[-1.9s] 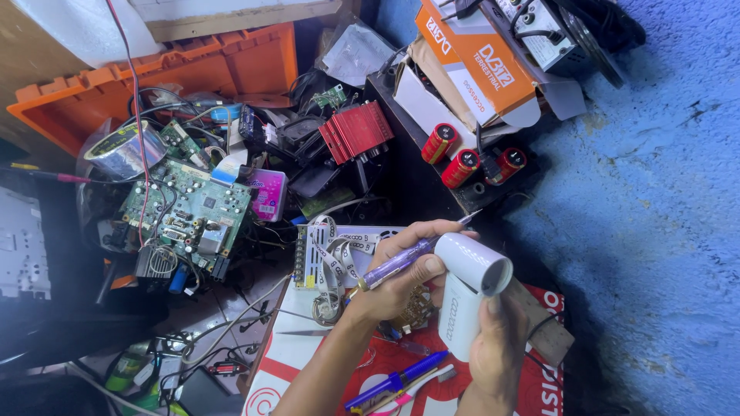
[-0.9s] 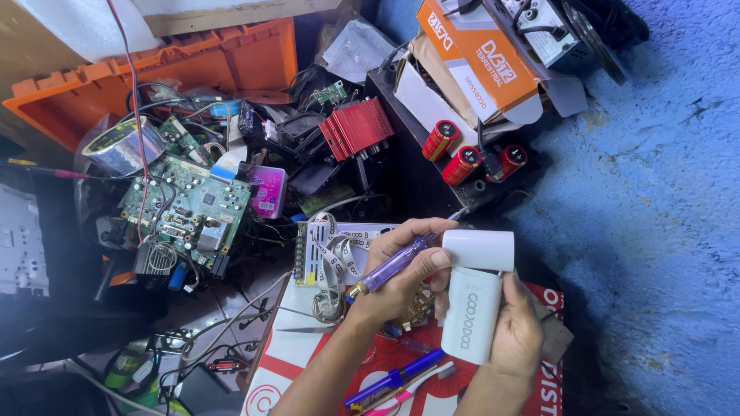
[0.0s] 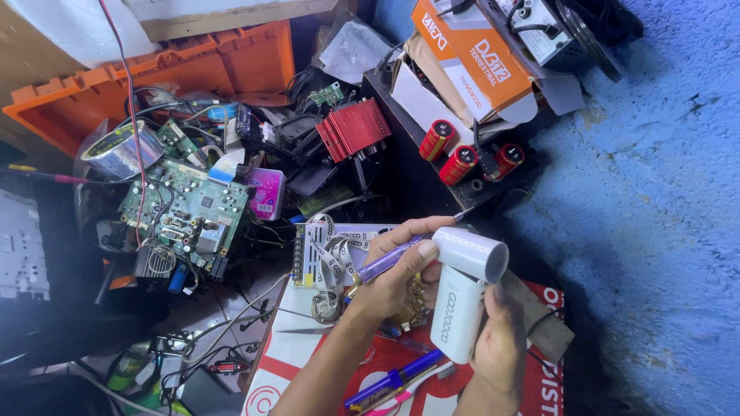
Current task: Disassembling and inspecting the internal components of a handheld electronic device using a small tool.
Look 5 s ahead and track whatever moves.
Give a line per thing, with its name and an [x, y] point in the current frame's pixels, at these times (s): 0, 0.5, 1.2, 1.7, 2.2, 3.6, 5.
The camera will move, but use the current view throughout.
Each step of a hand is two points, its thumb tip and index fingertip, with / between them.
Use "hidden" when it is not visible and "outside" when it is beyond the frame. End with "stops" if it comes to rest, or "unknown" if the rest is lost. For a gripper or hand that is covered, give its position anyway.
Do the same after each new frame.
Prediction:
white handheld mini fan: [464, 288] [463, 282] [457, 276] [458, 273] [459, 269] [454, 266] [483, 273]
left hand: [431, 246]/[451, 223] [430, 245]/[451, 219] [426, 247]/[448, 219] [426, 243]/[447, 215] [440, 237]/[451, 207] [429, 244]/[445, 207] [440, 244]/[448, 215]
right hand: [499, 282]/[468, 251] [486, 299]/[484, 275] [476, 301]/[457, 258] [496, 313]/[456, 254] [496, 264]/[461, 235] [462, 299]/[467, 234] [505, 247]/[464, 210]

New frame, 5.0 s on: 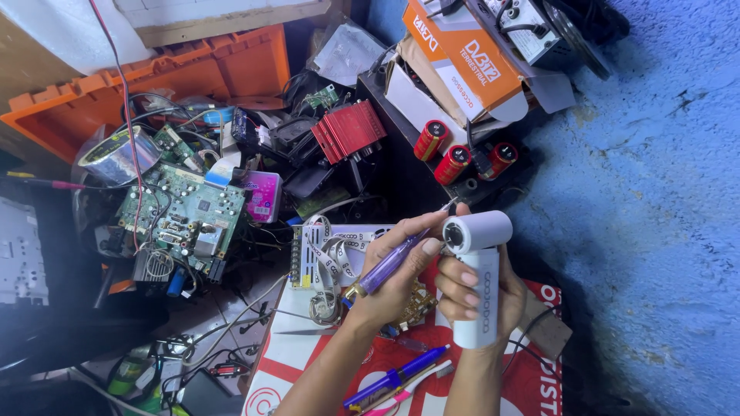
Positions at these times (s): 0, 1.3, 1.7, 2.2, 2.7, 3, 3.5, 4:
white handheld mini fan: [479, 270] [487, 276] [485, 277] [460, 251] [468, 242] [475, 240] [465, 233] [468, 235]
purple translucent screwdriver: [395, 257] [408, 263] [406, 261] [370, 268] [419, 313] [434, 316] [411, 291] [402, 291]
left hand: [435, 242]/[443, 213] [449, 254]/[457, 222] [445, 251]/[451, 220] [403, 243]/[395, 227] [454, 278]/[444, 269] [463, 281]/[448, 267] [448, 256]/[434, 253] [441, 257]/[433, 255]
right hand: [500, 244]/[459, 208] [515, 239]/[470, 208] [522, 249]/[469, 210] [461, 264]/[486, 213] [453, 253]/[504, 214] [461, 281]/[504, 220] [443, 249]/[494, 210] [448, 249]/[493, 216]

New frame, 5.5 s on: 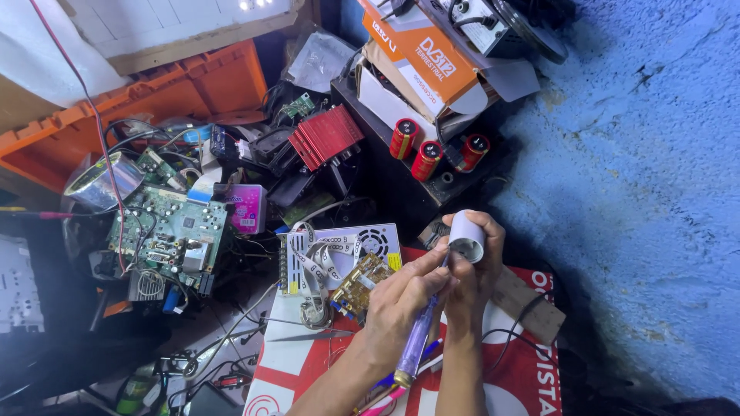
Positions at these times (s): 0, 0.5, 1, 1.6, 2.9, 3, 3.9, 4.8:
white handheld mini fan: [465, 240] [463, 243] [446, 233] [452, 236] [452, 260] [455, 260] [450, 243] [462, 278]
purple translucent screwdriver: [422, 324] [407, 328] [402, 325] [408, 339] [392, 331] [402, 330] [424, 341] [387, 337]
left hand: [451, 283]/[445, 274] [447, 284]/[434, 283] [434, 276]/[422, 278] [440, 287]/[425, 284] [441, 290]/[432, 284] [449, 291]/[444, 275] [444, 295]/[454, 277] [435, 298]/[418, 300]
right hand: [453, 252]/[466, 223] [445, 259]/[473, 218] [444, 267]/[469, 196] [444, 261]/[475, 206] [494, 240]/[455, 205] [493, 240]/[453, 207] [482, 253]/[454, 216] [504, 281]/[477, 237]

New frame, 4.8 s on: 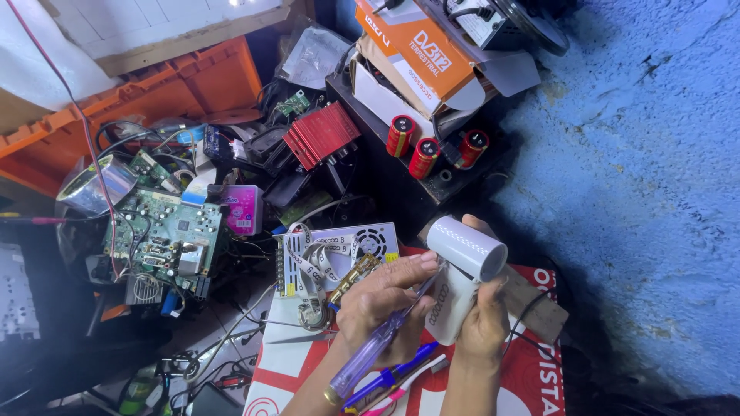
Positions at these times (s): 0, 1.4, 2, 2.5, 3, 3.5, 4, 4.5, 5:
purple translucent screwdriver: [380, 337] [352, 258] [351, 245] stops
left hand: [430, 298]/[412, 300] [390, 251]/[381, 246] [385, 241]/[385, 236] stops
right hand: [502, 278]/[474, 232] [479, 274]/[462, 219] [470, 280]/[457, 220] [473, 271]/[458, 218] [477, 270]/[458, 220] [483, 269]/[456, 221] [485, 277]/[456, 226] [455, 303]/[455, 238] [449, 292]/[460, 220]

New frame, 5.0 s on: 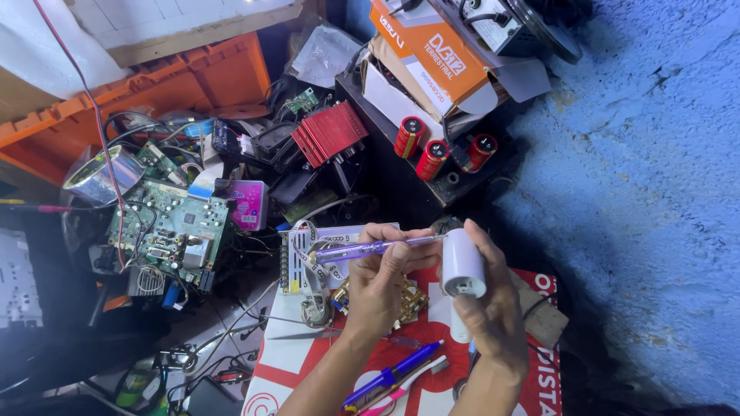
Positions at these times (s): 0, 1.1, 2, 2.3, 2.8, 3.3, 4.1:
white handheld mini fan: [462, 275] [453, 263] [445, 270] [436, 265] [439, 282] [460, 285] [441, 294]
purple translucent screwdriver: [368, 248] [416, 349] [404, 346] [400, 333] [341, 313] [352, 292] [360, 274]
left hand: [403, 244]/[403, 240] [440, 298]/[436, 282] [443, 322]/[435, 305] [411, 302]/[418, 286] [385, 287]/[381, 277] [399, 265]/[406, 251] [409, 262]/[414, 241]
right hand: [463, 298]/[473, 226] [443, 288]/[475, 214] [439, 305]/[465, 215] [430, 290]/[454, 214] [432, 310]/[450, 210] [486, 296]/[429, 244] [457, 283]/[435, 269]

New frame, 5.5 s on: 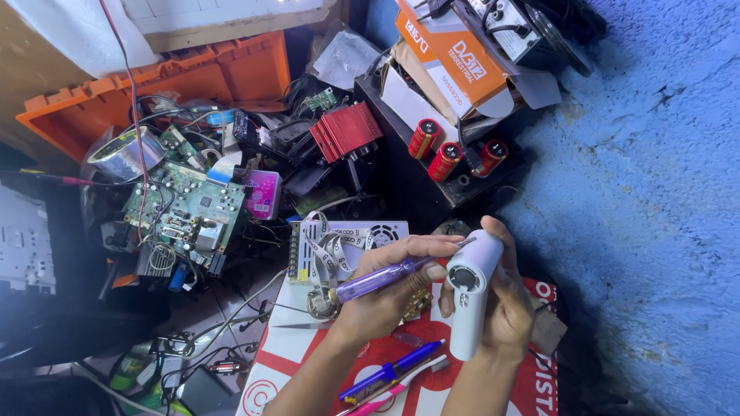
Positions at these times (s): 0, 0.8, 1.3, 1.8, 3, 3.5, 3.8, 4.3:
white handheld mini fan: [471, 288] [479, 287] [490, 293] [485, 289] [386, 337] [371, 355] [375, 349] [373, 358]
purple translucent screwdriver: [395, 273] [392, 275] [403, 294] [404, 285] [346, 401] [328, 400] [332, 413] outside
left hand: [443, 269]/[454, 251] [444, 256]/[446, 238] [458, 271]/[459, 254] [464, 277]/[468, 258] [361, 374]/[355, 351] [350, 378]/[344, 342] [353, 368]/[347, 362] [363, 374]/[351, 369]
right hand: [499, 270]/[488, 223] [494, 255]/[458, 227] [503, 262]/[463, 232] [510, 272]/[486, 218] [387, 321]/[381, 291] [362, 359]/[369, 325] [365, 348]/[377, 312] [372, 360]/[376, 327]

